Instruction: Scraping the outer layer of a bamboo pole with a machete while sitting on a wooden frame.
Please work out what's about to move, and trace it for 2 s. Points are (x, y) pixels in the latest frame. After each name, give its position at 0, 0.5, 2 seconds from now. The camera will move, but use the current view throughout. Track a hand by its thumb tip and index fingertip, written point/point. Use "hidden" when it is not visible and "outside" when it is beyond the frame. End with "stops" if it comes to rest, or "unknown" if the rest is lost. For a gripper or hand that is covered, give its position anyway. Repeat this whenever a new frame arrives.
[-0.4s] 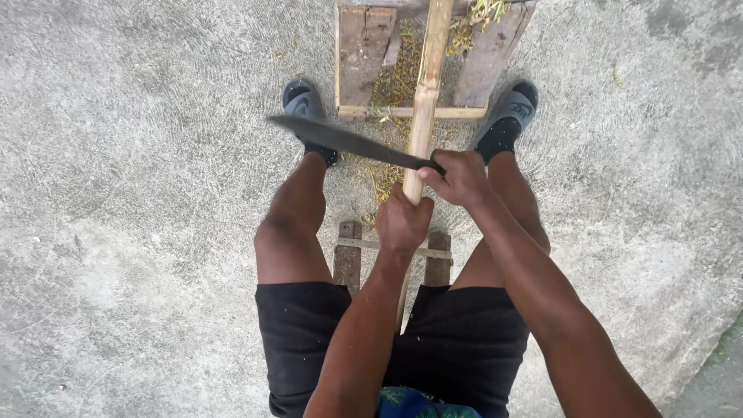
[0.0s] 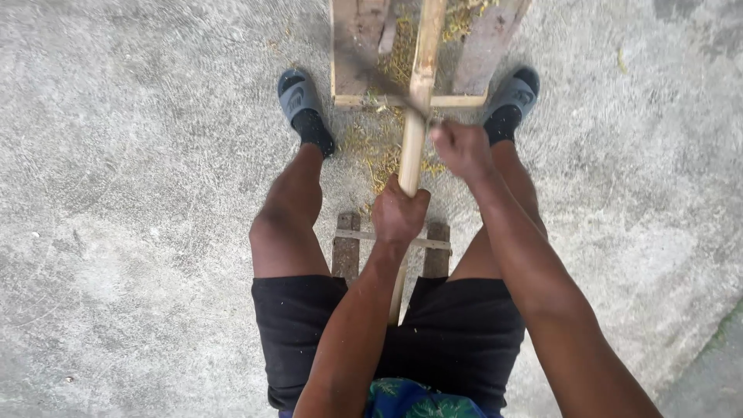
machete with dark blade: (392, 91) (356, 141) (426, 42)
right hand: (429, 132)/(442, 145) (418, 154)/(442, 160) (449, 101)/(459, 129)

